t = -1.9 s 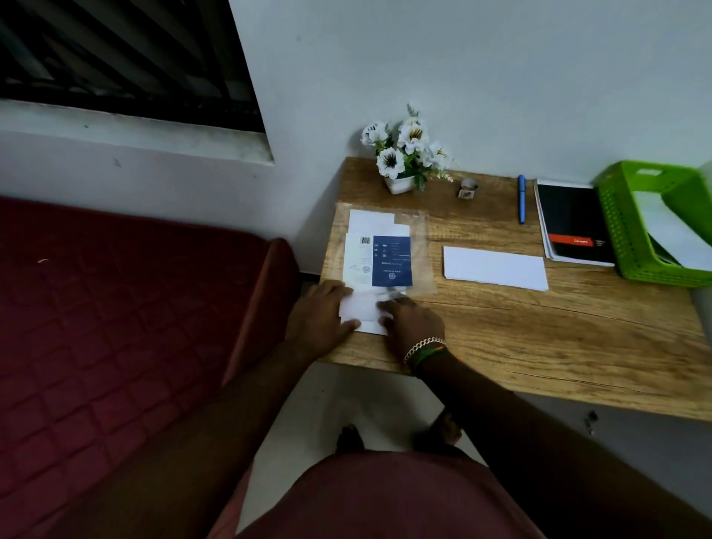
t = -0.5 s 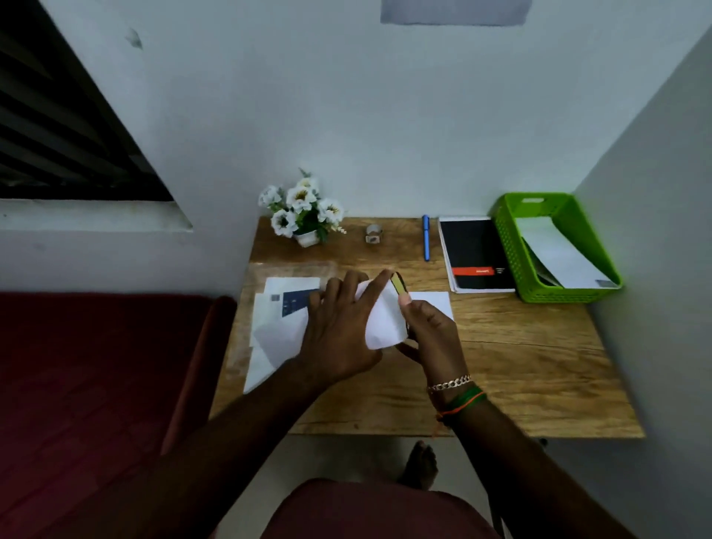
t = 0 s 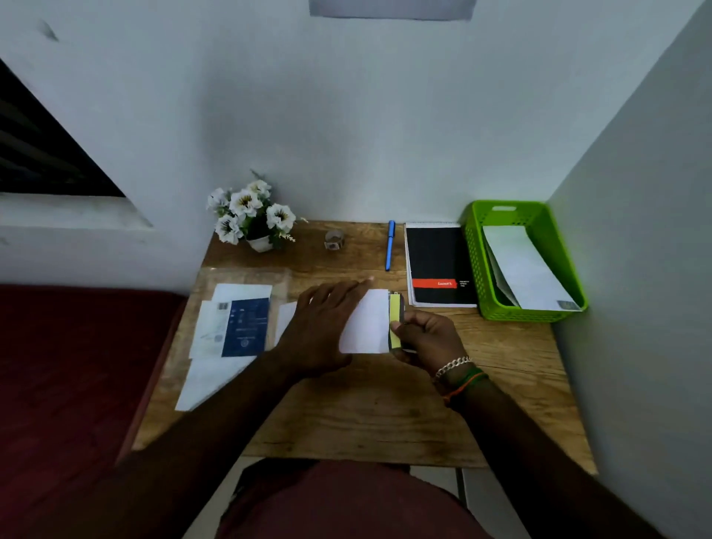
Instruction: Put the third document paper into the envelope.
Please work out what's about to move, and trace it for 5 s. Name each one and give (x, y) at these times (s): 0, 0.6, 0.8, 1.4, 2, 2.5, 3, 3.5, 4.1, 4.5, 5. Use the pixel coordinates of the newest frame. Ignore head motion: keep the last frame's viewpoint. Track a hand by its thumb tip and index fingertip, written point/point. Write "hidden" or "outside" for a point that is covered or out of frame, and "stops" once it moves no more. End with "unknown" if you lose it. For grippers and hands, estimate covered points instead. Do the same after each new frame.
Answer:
white envelope: (339, 322) (304, 324) (301, 319) (283, 306) (277, 301) (276, 304) (302, 313) (304, 310) (310, 310) (304, 310) (313, 311)
folded white document paper: hidden hidden hidden (358, 331) (390, 285) (398, 319) (386, 309) hidden hidden hidden hidden
left hand: (362, 361)/(364, 282) (335, 352)/(340, 276) (323, 345)/(334, 277) (303, 341)/(306, 266) (307, 331)/(295, 258) (304, 340)/(306, 265) (336, 341)/(333, 274) (339, 337)/(332, 268) (349, 333)/(335, 260) (347, 333)/(342, 266) (355, 333)/(350, 274)
right hand: (391, 328)/(388, 328) (363, 317)/(362, 305) (363, 321)/(357, 303) (370, 347)/(384, 306) (414, 296)/(413, 284) (417, 303)/(409, 296) (373, 279)/(378, 265) (382, 270)/(378, 272) (369, 292)/(381, 290) (360, 289)/(366, 286) (360, 300)/(376, 287)

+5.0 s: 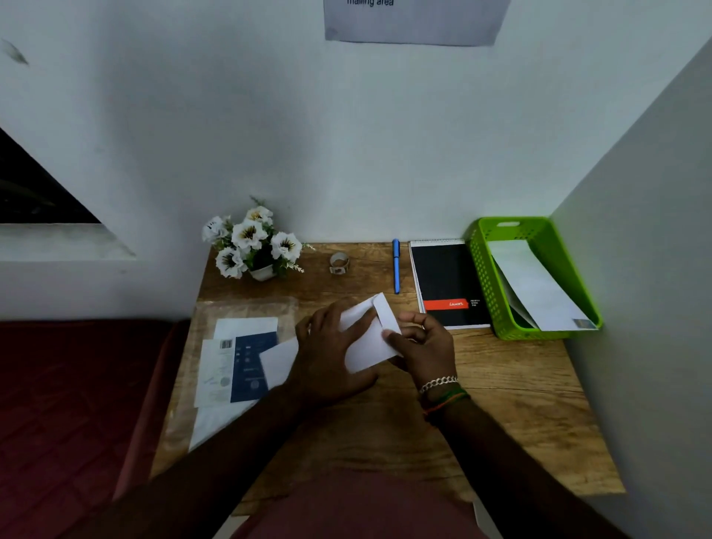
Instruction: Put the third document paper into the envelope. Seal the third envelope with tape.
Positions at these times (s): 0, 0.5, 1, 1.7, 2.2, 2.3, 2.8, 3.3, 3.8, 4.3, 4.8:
white envelope: (330, 346) (394, 286) (370, 317) (358, 338) (350, 340) stops
small postage stamp: hidden hidden hidden hidden hidden hidden hidden hidden (352, 276) (364, 271) (402, 306)
left hand: (381, 370)/(370, 306) (383, 287)/(375, 275) (321, 304)/(325, 300) (336, 351)/(334, 312) (348, 360)/(344, 322) (348, 360)/(345, 322) (333, 301)/(332, 279) (336, 278)/(337, 256) (347, 286)/(343, 270) (346, 292)/(341, 268) (354, 291)/(335, 258)
right hand: (384, 334)/(399, 319) (362, 310)/(374, 309) (421, 330)/(421, 328) (397, 348)/(404, 330) (375, 361)/(376, 327) (374, 361)/(376, 327) (354, 277)/(357, 268) (347, 279)/(346, 268) (359, 280)/(358, 271) (371, 269)/(370, 268) (401, 305)/(402, 304)

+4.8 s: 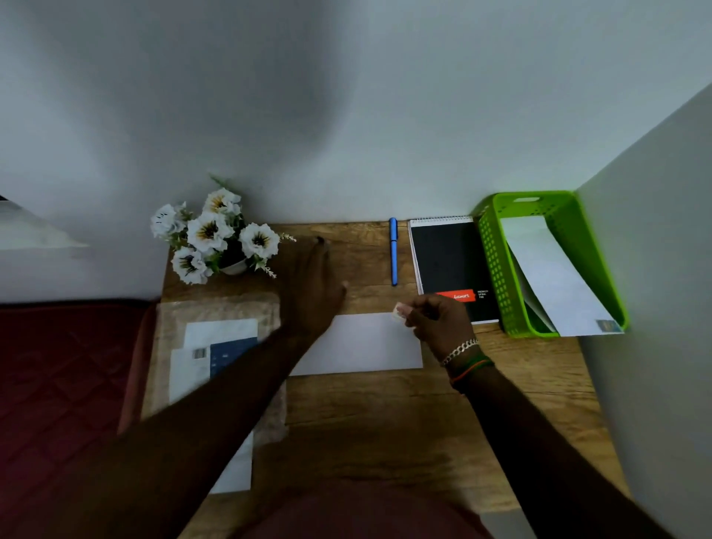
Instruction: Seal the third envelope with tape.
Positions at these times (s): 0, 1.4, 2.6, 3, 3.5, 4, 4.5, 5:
small postage stamp: (402, 311) (402, 341) stops
left hand: (345, 287)/(322, 249) (396, 364)/(383, 336) (396, 363)/(392, 337) (398, 363)/(390, 329) (400, 363)/(392, 331) (399, 364)/(393, 333) (399, 343)/(391, 331) (400, 341)/(393, 332)
right hand: (400, 309)/(402, 308) (398, 339)/(404, 339) (409, 333)/(419, 333) (411, 352)/(412, 341) (405, 367)/(401, 349) (418, 348)/(419, 351) (402, 334)/(411, 340) (405, 336)/(415, 347)

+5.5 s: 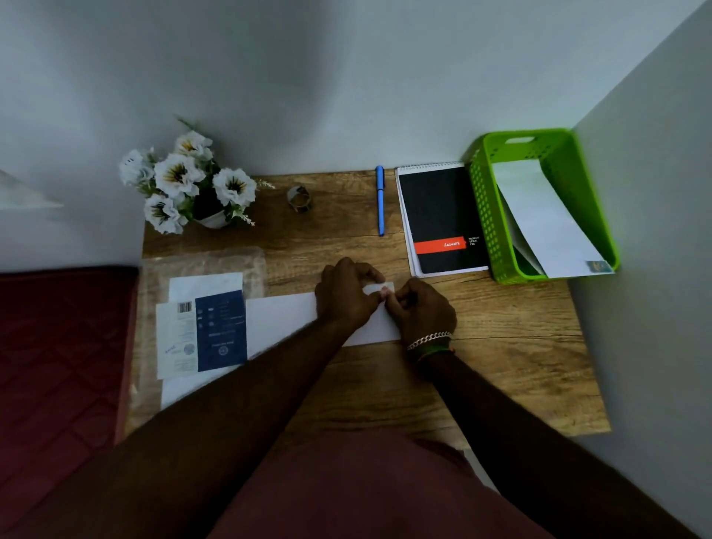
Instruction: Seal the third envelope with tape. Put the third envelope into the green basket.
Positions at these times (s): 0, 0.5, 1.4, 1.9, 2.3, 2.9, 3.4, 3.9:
white envelope: (322, 320) (322, 320) (322, 320) (322, 320) (322, 320) (316, 324) (345, 312) (567, 249)
small postage stamp: (386, 290) (386, 290) (387, 291) (389, 291) (388, 293) (382, 298) (424, 308) (622, 296)
left hand: (390, 289)/(381, 280) (383, 298)/(371, 272) (380, 300)/(384, 284) (381, 304)/(380, 280) (348, 299)/(350, 273) (262, 331)/(245, 309) (274, 290)/(276, 276) (532, 232)/(514, 207)
right hand: (386, 291)/(399, 300) (384, 282)/(397, 296) (392, 285)/(404, 298) (391, 294)/(405, 305) (404, 302)/(408, 306) (389, 323)/(396, 312) (420, 330)/(421, 321) (592, 309)/(612, 310)

